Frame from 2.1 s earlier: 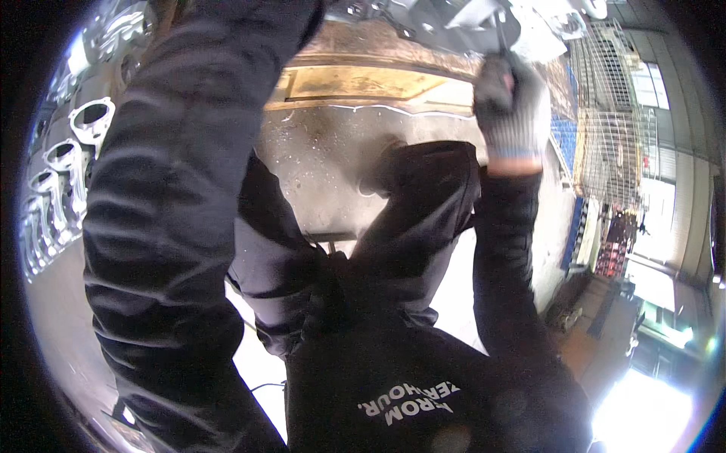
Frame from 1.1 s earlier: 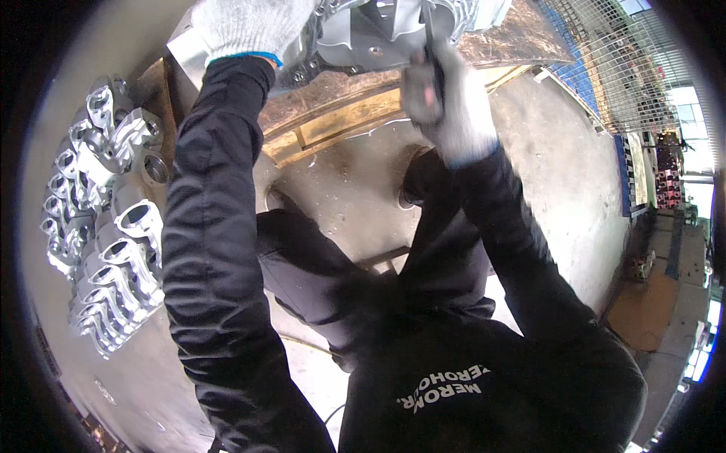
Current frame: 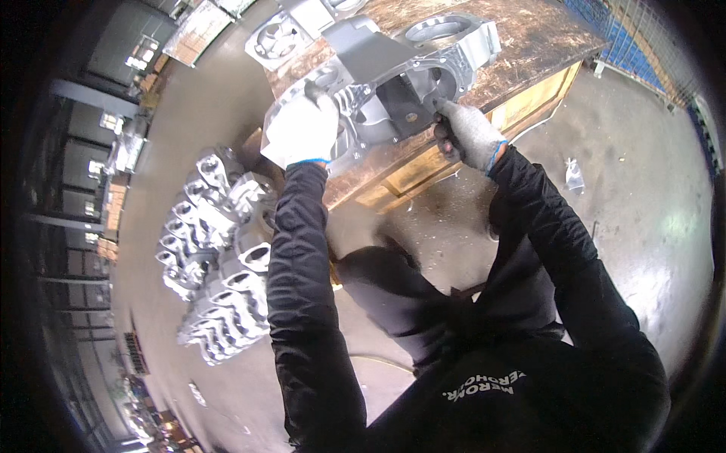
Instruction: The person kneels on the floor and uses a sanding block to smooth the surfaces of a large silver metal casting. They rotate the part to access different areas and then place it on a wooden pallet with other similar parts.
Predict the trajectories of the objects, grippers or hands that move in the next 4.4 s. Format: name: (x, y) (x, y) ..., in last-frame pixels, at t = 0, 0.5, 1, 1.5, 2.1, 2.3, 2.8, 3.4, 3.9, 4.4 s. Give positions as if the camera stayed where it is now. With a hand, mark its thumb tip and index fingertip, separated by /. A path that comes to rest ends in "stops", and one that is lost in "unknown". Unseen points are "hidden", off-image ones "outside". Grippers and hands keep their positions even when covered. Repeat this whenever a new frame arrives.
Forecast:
large silver metal casting: (380, 88) (379, 97) (352, 105) (375, 107) (368, 114) (378, 106) (375, 107) (371, 107) (363, 108) (352, 108)
metal file with dark green handle: (437, 108) (390, 175) (365, 137) (385, 152) (393, 147) (392, 136) (392, 138) (387, 136) (395, 151) (373, 128)
left hand: (314, 91)/(305, 111) (293, 102)/(280, 122) (257, 115)/(249, 126) (295, 100)/(287, 128) (300, 99)/(291, 122) (306, 95)/(297, 117) (315, 95)/(301, 116) (307, 96)/(291, 117) (281, 98)/(267, 124) (275, 96)/(264, 114)
right hand: (437, 105)/(435, 130) (403, 200)/(390, 188) (369, 158)/(355, 147) (396, 169)/(391, 162) (420, 169)/(415, 160) (406, 160)/(409, 150) (412, 152)/(410, 143) (418, 133)/(406, 147) (398, 152)/(383, 153) (386, 137)/(382, 150)

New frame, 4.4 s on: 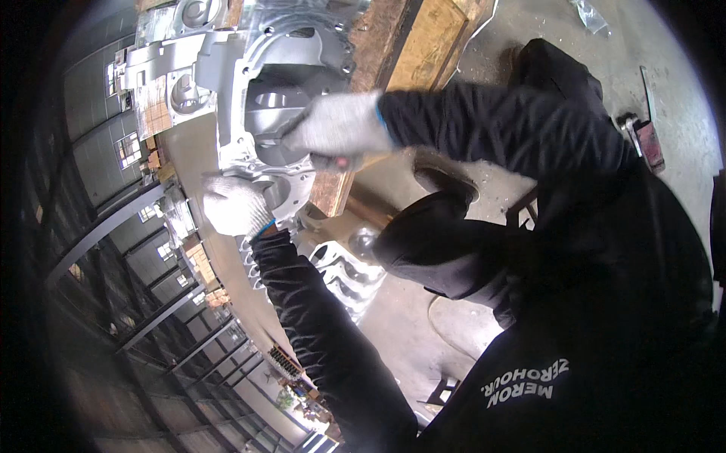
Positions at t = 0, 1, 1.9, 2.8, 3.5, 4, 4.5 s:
large silver metal casting: (284, 102) (276, 116) (285, 117) (299, 76) (303, 86) (294, 79) (287, 104)
metal file with dark green handle: (289, 142) (293, 144) (304, 156) (327, 122) (351, 115) (323, 133) (346, 137)
left hand: (206, 168)/(217, 178) (217, 168)/(225, 182) (210, 177)/(210, 180) (230, 152)/(248, 166) (225, 159)/(240, 176) (221, 156)/(235, 162) (343, 148)/(380, 126)
right hand: (306, 142)/(320, 148) (285, 136)/(289, 159) (327, 171)/(327, 163) (370, 132)/(372, 118) (373, 122)/(360, 109) (334, 153)/(341, 143) (367, 154)/(342, 128)

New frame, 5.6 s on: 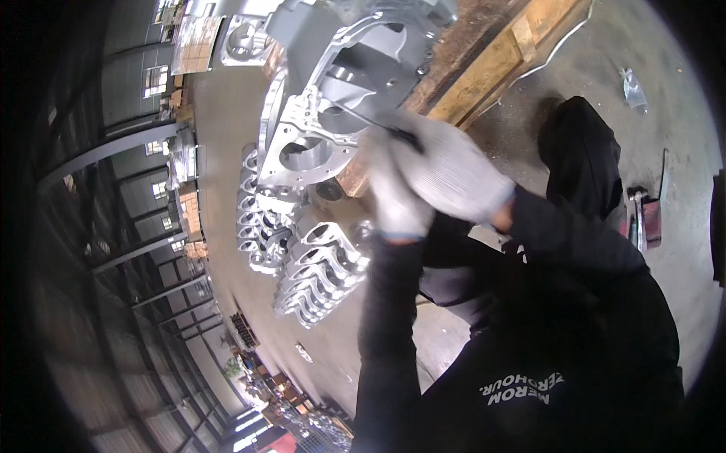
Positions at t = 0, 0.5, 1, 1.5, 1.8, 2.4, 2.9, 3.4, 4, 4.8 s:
large silver metal casting: (340, 85) (340, 85) (340, 85) (340, 85) (334, 84) (341, 83) (333, 95) (356, 98) (359, 73) (357, 64)
metal file with dark green handle: (380, 126) (368, 115) (362, 131) (357, 118) (350, 111) (348, 111) (361, 117) (390, 124) (410, 113) (403, 100)
left hand: (377, 135)/(415, 120) (362, 125)/(404, 111) (350, 131)/(372, 113) (328, 129)/(332, 121) (240, 117)/(234, 124) (250, 108)/(246, 117) (264, 96)/(274, 111) (275, 99)/(276, 116) (265, 95)/(278, 105) (269, 83)/(282, 93)
right hand: (403, 148)/(395, 127) (373, 131)/(377, 116) (371, 158)/(372, 130) (362, 127)/(363, 114) (364, 122)/(364, 119) (362, 127)/(360, 125) (375, 109)/(372, 122) (394, 138)/(394, 118) (430, 130)/(411, 110) (432, 115)/(416, 95)

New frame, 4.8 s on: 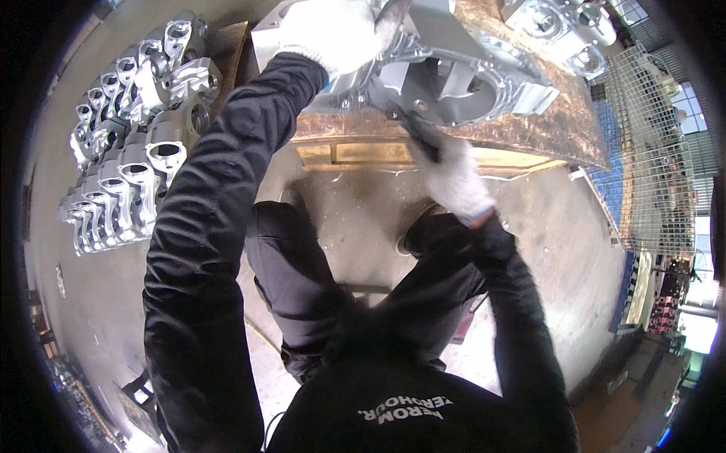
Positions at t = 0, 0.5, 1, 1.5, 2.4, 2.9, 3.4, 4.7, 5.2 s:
metal file with dark green handle: (408, 122) (426, 155) (410, 136) (439, 115) (437, 107) (423, 144) (528, 271) (423, 307) (485, 300)
left hand: (396, 7)/(362, 16) (385, 13)/(345, 31) (377, 10)/(326, 30) outside/(309, 23) (314, 0)/(279, 26) (344, 19)/(323, 20) (227, 6)/(224, 6) (156, 167)/(150, 150) (166, 70)/(156, 64)
right hand: (419, 151)/(418, 129) (444, 180)/(433, 158) (414, 156)/(409, 136) (405, 118)/(389, 124) (383, 106)/(371, 98) (406, 164)/(393, 145) (522, 277)/(512, 272) (416, 326)/(429, 329) (457, 296)/(459, 305)

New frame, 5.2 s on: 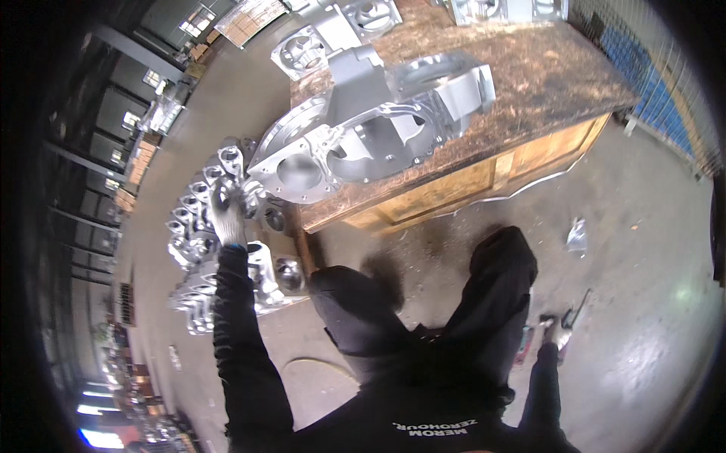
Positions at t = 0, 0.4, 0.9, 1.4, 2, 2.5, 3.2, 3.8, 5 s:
large silver metal casting: (369, 130) (348, 138) (353, 135) (358, 139) (359, 150) (356, 148) (360, 142) (365, 180) (352, 159)
blue-handled deburring tool: (550, 324) (493, 96) (426, 52) (375, 219) (375, 219) (336, 235) (316, 227) (352, 214) (361, 229)
left hand: (210, 209)/(202, 205) (260, 140)/(250, 142) (278, 160)/(279, 157) (276, 173)/(268, 160) (279, 177)/(271, 163) (279, 176)/(273, 162) (283, 171)/(275, 160) (280, 166)/(277, 161) (275, 179)/(268, 163)
right hand: (543, 315)/(549, 323) (479, 99)/(497, 81) (409, 60)/(427, 44) (372, 224)/(374, 201) (363, 223)/(382, 218) (325, 240)/(346, 240) (306, 240)/(319, 240) (317, 210)/(349, 212) (356, 233)/(364, 225)

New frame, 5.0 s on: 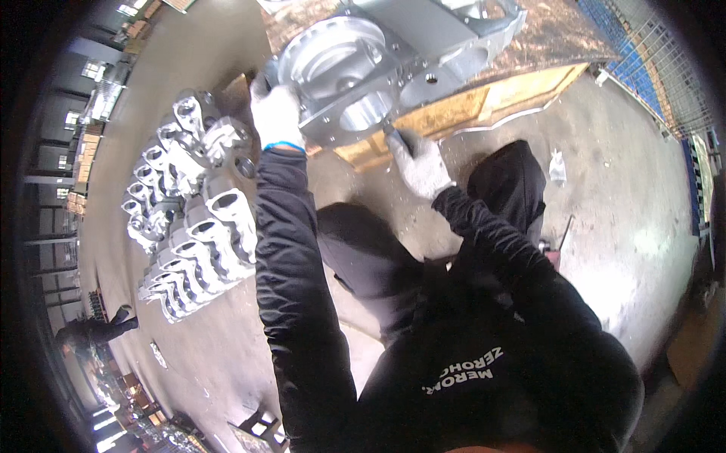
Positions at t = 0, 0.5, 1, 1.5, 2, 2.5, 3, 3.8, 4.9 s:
large silver metal casting: (386, 62) (392, 52) (388, 50) (403, 30) (393, 37) (409, 45) (397, 47) (400, 55) (406, 46)
blue-handled deburring tool: (394, 137) (523, 36) outside (530, 9) (539, 36) (539, 33) (487, 97) (405, 135) (341, 146)
left hand: (287, 86)/(275, 72) (281, 88)/(267, 75) (258, 89)/(286, 83) (271, 45)/(287, 66) (268, 89)/(272, 88) (311, 118)/(286, 122) (312, 115)/(290, 109) (302, 79)/(303, 67) (296, 80)/(296, 67)
right hand: (392, 139)/(393, 134) (498, 31)/(501, 26) outside (513, 1)/(514, 14) (527, 24)/(541, 27) (527, 28)/(532, 26) (476, 96)/(482, 80) (396, 137)/(413, 135) (330, 159)/(346, 162)

